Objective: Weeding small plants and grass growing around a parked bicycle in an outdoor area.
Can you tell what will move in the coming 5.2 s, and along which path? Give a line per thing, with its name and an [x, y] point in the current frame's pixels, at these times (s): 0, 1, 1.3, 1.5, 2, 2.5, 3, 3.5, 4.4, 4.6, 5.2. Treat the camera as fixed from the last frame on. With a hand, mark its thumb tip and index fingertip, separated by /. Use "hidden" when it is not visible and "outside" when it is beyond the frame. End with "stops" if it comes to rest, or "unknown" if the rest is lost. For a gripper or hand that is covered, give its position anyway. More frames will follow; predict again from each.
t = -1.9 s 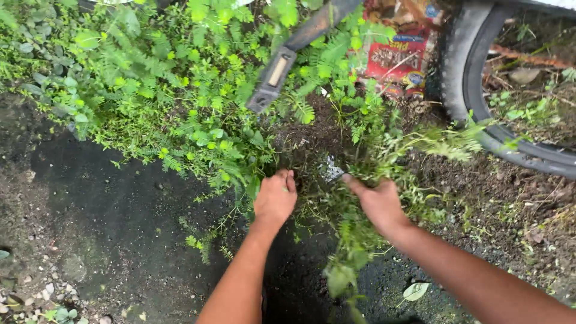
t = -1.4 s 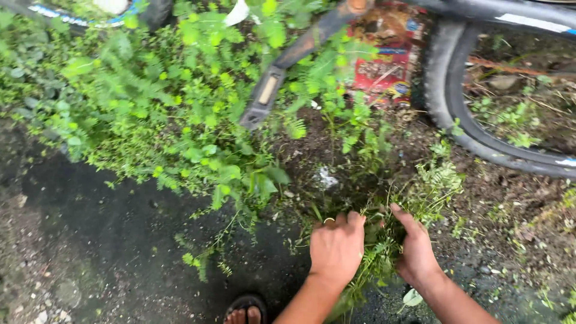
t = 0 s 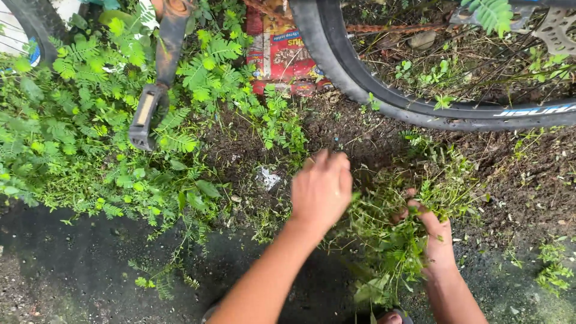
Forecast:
bunch of pulled green weeds: [400, 225] [363, 218] [352, 219] [342, 222] [342, 219] [346, 228] [340, 229] [337, 231] [330, 222] [323, 223] [334, 226]
left hand: [342, 170]/[344, 165] [283, 149]/[282, 148] [278, 168]/[279, 162] [266, 179]/[265, 183] [318, 231]/[313, 224] [297, 173]/[291, 160] [300, 160]/[279, 161] [292, 162]/[285, 161] [252, 175]/[247, 187] [299, 199]/[289, 207] [308, 175]/[313, 155]
right hand: [416, 207]/[409, 197] [371, 202]/[375, 194] [358, 201]/[358, 195] [345, 197]/[351, 194] [330, 211]/[326, 211] [346, 208]/[360, 219] [340, 210]/[359, 228] [339, 210]/[356, 226] [331, 204]/[346, 216] [324, 197]/[333, 202] [333, 206]/[329, 204]

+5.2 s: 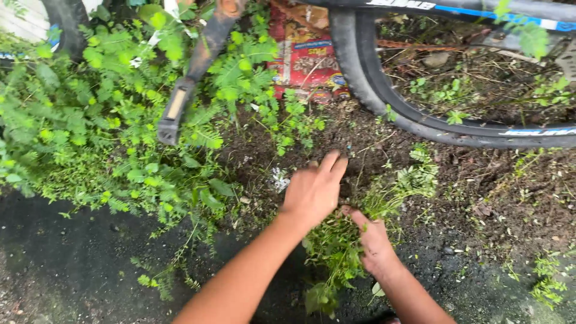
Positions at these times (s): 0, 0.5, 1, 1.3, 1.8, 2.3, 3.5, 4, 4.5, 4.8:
bunch of pulled green weeds: [349, 229] [351, 229] [351, 231] [348, 230] [338, 210] [335, 227] [334, 228] [336, 228] [344, 229] [342, 230]
feathery-leaved weed plant: [243, 67] [243, 67] [243, 67] [243, 67] [243, 67] [243, 67] [243, 67] [243, 67] [243, 67] [229, 76]
left hand: [333, 178]/[338, 158] [292, 134]/[290, 129] [299, 127]/[297, 126] [282, 146]/[284, 142] [344, 215]/[336, 208] [297, 166]/[306, 149] [267, 136]/[264, 134] [272, 162]/[277, 154] [271, 115]/[268, 101] [269, 114]/[265, 110]
right hand: [350, 210]/[345, 208] [353, 212]/[349, 212] [356, 213]/[349, 212] [351, 210]/[345, 210] [352, 196]/[335, 198] [348, 203]/[342, 200] [343, 206]/[341, 206] [344, 208]/[349, 209] stops

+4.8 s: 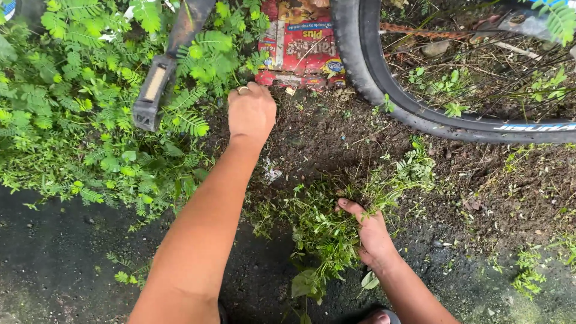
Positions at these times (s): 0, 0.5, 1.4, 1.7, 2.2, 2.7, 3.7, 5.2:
bunch of pulled green weeds: [337, 223] [335, 226] [327, 220] [336, 221] [334, 222] [332, 225] [336, 220] [323, 226]
torn red wrapper strip: [293, 80] [286, 87] [306, 112] stops
feathery-leaved weed plant: [216, 54] [213, 57] [230, 46] [230, 46] [191, 66] [181, 92] [303, 188] hidden
left hand: [260, 99]/[255, 96] [256, 118]/[257, 111] [289, 139]/[287, 127] [272, 79]/[283, 50] [238, 69]/[227, 55] [238, 82]/[237, 73] [348, 208]/[336, 200] [280, 185]/[281, 188]
right hand: [344, 204]/[341, 201] [342, 202]/[340, 199] [339, 192]/[332, 194] [343, 197]/[337, 201] [342, 200]/[339, 205] [339, 202]/[336, 204] [349, 190]/[340, 191] [329, 194]/[322, 192]

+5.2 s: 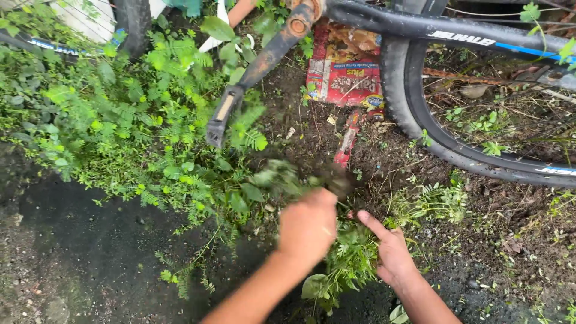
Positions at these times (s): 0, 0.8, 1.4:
bunch of pulled green weeds: [358, 248] [352, 255] [346, 218]
left hand: [323, 202]/[323, 205] [272, 110]/[275, 80] [252, 108]/[254, 103]
right hand: [366, 216]/[359, 215] [377, 230]/[371, 229] [348, 196]/[362, 196]

